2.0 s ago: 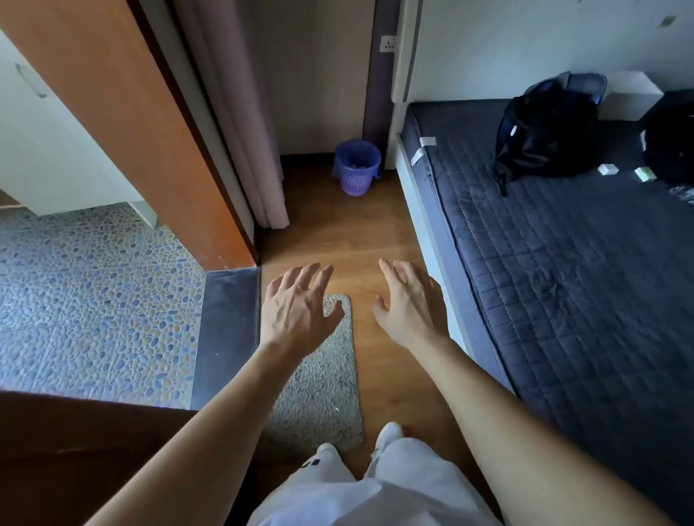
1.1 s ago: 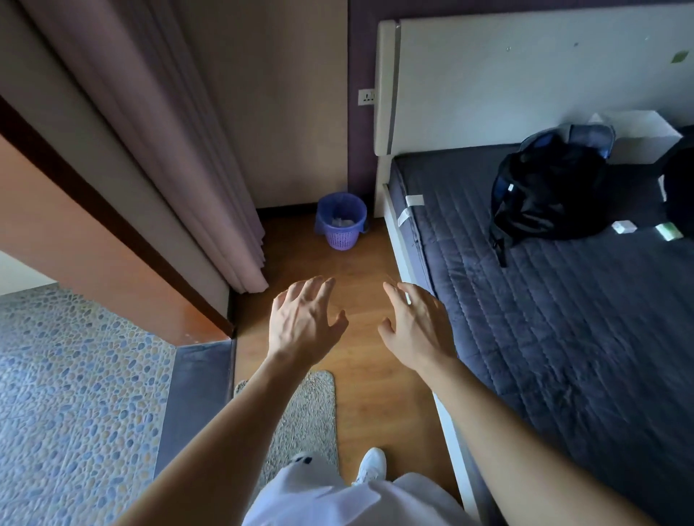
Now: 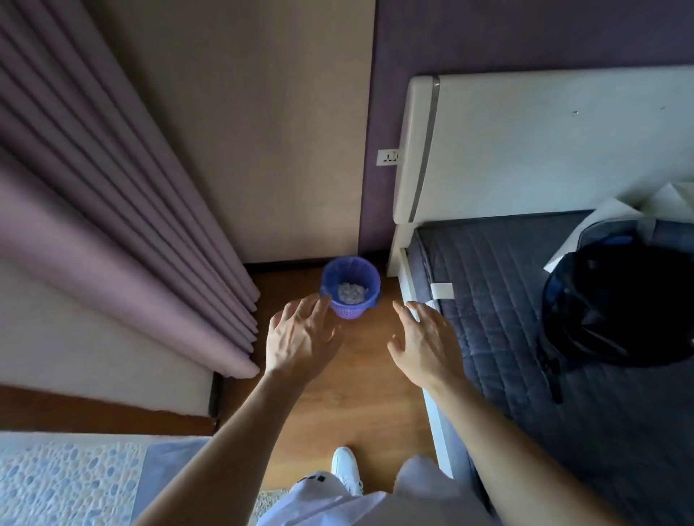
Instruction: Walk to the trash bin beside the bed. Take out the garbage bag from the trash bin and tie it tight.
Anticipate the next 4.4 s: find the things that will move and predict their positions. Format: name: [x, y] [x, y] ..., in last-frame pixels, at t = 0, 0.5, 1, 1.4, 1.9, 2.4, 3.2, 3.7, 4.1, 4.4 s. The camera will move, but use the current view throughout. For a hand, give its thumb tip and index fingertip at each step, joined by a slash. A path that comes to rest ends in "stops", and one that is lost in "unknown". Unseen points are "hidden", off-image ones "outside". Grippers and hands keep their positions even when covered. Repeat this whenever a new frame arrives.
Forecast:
left hand: [339, 330]/[327, 298] [337, 256]/[324, 242] [344, 204]/[331, 194] [333, 212]/[321, 194] [326, 240]/[317, 232] [334, 291]/[322, 282] [330, 288]/[320, 282] [323, 283]/[322, 285] [325, 281]/[315, 279] [324, 287]/[325, 294]
right hand: [395, 344]/[399, 309] [386, 272]/[390, 246] [390, 209]/[392, 188] [378, 210]/[382, 190] [374, 246]/[379, 225] [379, 292]/[382, 277] [377, 285]/[378, 289] [376, 282]/[379, 289] [376, 282]/[379, 283] [376, 285]/[378, 291]

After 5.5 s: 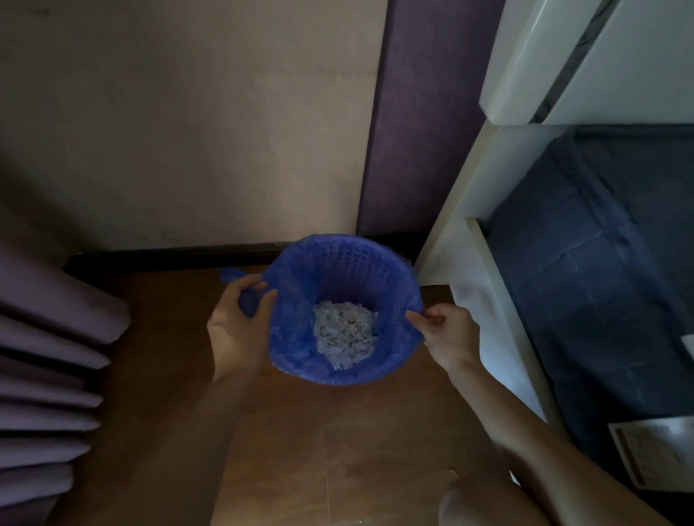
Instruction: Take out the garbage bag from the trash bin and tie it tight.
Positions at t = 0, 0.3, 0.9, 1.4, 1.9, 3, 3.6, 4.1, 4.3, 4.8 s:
blue plastic garbage bag: [343, 311] [348, 311] [359, 303] [369, 307] [334, 303] [347, 323] [344, 327] [344, 327] [340, 326] [357, 326]
left hand: [273, 292]/[259, 277] [305, 289]/[299, 277] [362, 304]/[363, 309] [359, 290]/[353, 280] [284, 243]/[276, 215] [278, 255]/[290, 265] [272, 252]/[280, 265] [329, 299]/[328, 271] [296, 255]/[313, 270] [352, 289]/[360, 265]
right hand: [405, 314]/[415, 324] [408, 300]/[413, 304] [397, 286]/[392, 283] [419, 282]/[420, 302] [367, 230]/[365, 200] [392, 262]/[387, 240] [368, 304]/[368, 268] [379, 230]/[375, 234] [393, 231]/[371, 220] [364, 253]/[349, 250]

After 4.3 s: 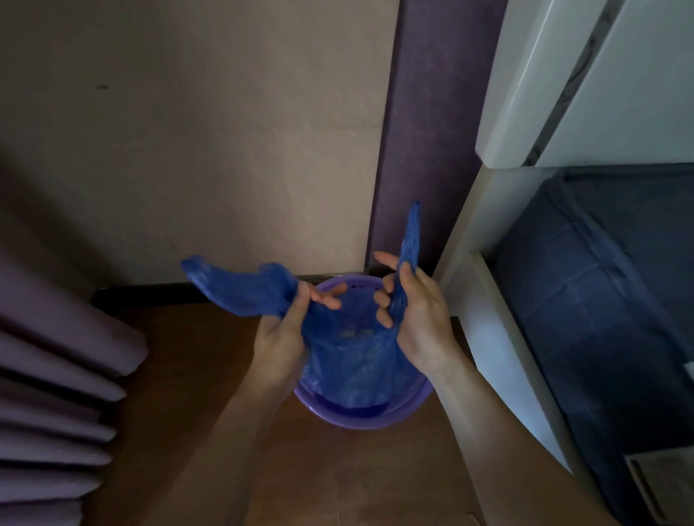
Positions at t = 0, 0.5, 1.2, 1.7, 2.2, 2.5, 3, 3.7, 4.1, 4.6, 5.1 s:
blue plastic garbage bag: [352, 356] [368, 356] [371, 376] [358, 375] [365, 363] [366, 368] [358, 372] [354, 366] [346, 367] [346, 355] [347, 354]
left hand: [311, 288]/[327, 302] [363, 320]/[371, 296] [357, 345]/[363, 320] [347, 351]/[357, 339] [361, 333]/[361, 312] [355, 331]/[368, 306] [355, 326]/[361, 333] [355, 335]/[365, 339] [348, 324]/[357, 327] [341, 307]/[336, 321] [340, 303]/[338, 319]
right hand: [400, 265]/[380, 255] [374, 285]/[360, 282] [355, 320]/[365, 258] [367, 336]/[346, 326] [370, 297]/[365, 301] [358, 319]/[352, 314] [359, 358]/[353, 330] [368, 312]/[350, 297] [358, 327]/[355, 315] [361, 296]/[359, 317] [377, 310]/[386, 318]

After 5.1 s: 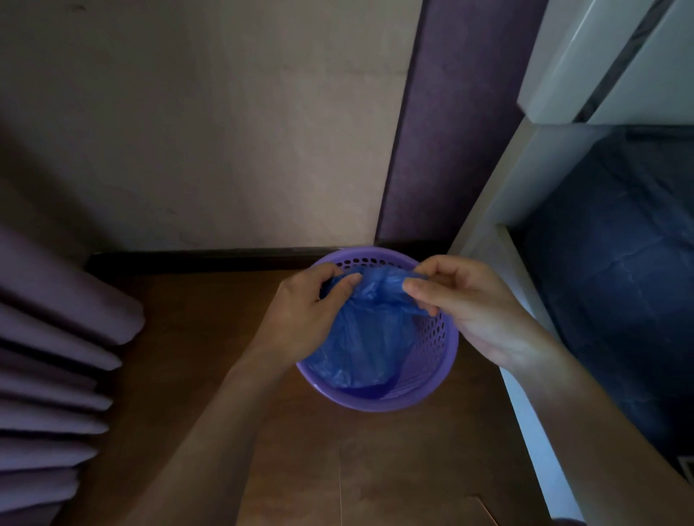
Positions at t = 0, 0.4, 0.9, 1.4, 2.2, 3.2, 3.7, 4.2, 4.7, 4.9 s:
blue plastic garbage bag: [362, 331] [380, 339] [373, 346] [372, 334] [355, 335] [361, 339] [383, 309] hidden hidden hidden
left hand: [355, 273]/[351, 292] [378, 298]/[352, 310] [332, 323]/[324, 328] [321, 277]/[332, 274] [223, 286]/[213, 302] [303, 257]/[317, 276] [343, 197]/[352, 227] unknown
right hand: [400, 282]/[409, 291] [447, 254]/[442, 228] [456, 271]/[447, 271] [465, 255]/[465, 279] [459, 282]/[469, 302] [447, 282]/[466, 309] [421, 192]/[421, 225] unknown

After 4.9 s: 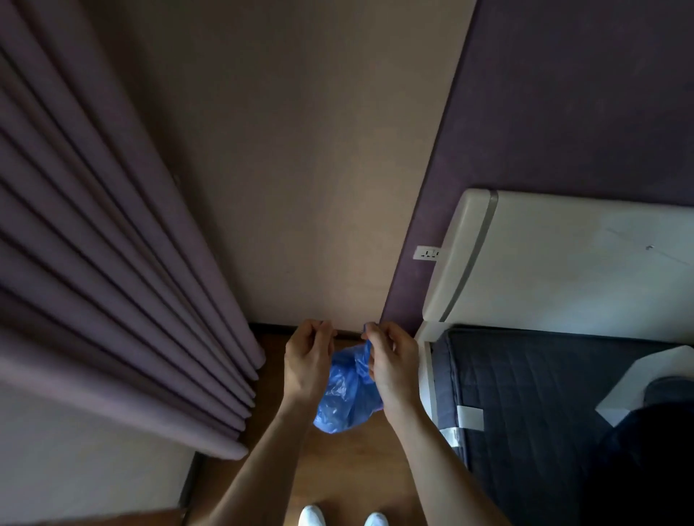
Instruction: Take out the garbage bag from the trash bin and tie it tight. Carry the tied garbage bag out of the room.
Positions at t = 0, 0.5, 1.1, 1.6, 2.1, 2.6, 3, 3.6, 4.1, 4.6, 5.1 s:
blue plastic garbage bag: [348, 388] [267, 394] outside outside hidden hidden hidden hidden hidden hidden hidden
left hand: [326, 327]/[327, 351] [228, 353]/[235, 371] outside unknown
right hand: [369, 327]/[364, 345] [270, 330]/[275, 348] outside unknown

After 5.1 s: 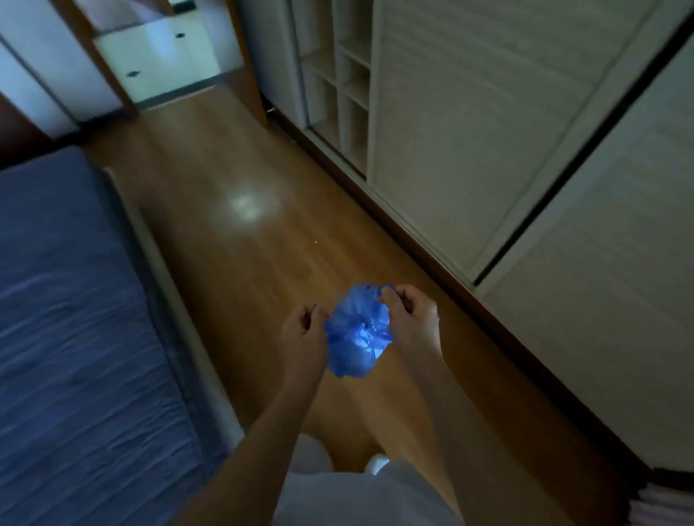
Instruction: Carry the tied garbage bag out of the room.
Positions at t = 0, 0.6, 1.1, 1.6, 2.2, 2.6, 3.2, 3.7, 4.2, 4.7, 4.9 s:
blue plastic garbage bag: [358, 332] [233, 271] [151, 179] [149, 143] [136, 85] [106, 67] [75, 35] [74, 4] outside outside outside
left hand: [321, 315]/[319, 332] [197, 231]/[198, 241] [125, 167]/[130, 179] [121, 114]/[127, 121] [114, 75]/[119, 81] [85, 51]/[90, 58] [55, 23]/[60, 30] outside outside outside outside
right hand: [386, 293]/[384, 307] [243, 208]/[246, 223] [167, 149]/[171, 163] [148, 109]/[153, 118] [143, 63]/[144, 71] [108, 38]/[108, 44] [84, 16]/[81, 16] outside outside outside outside

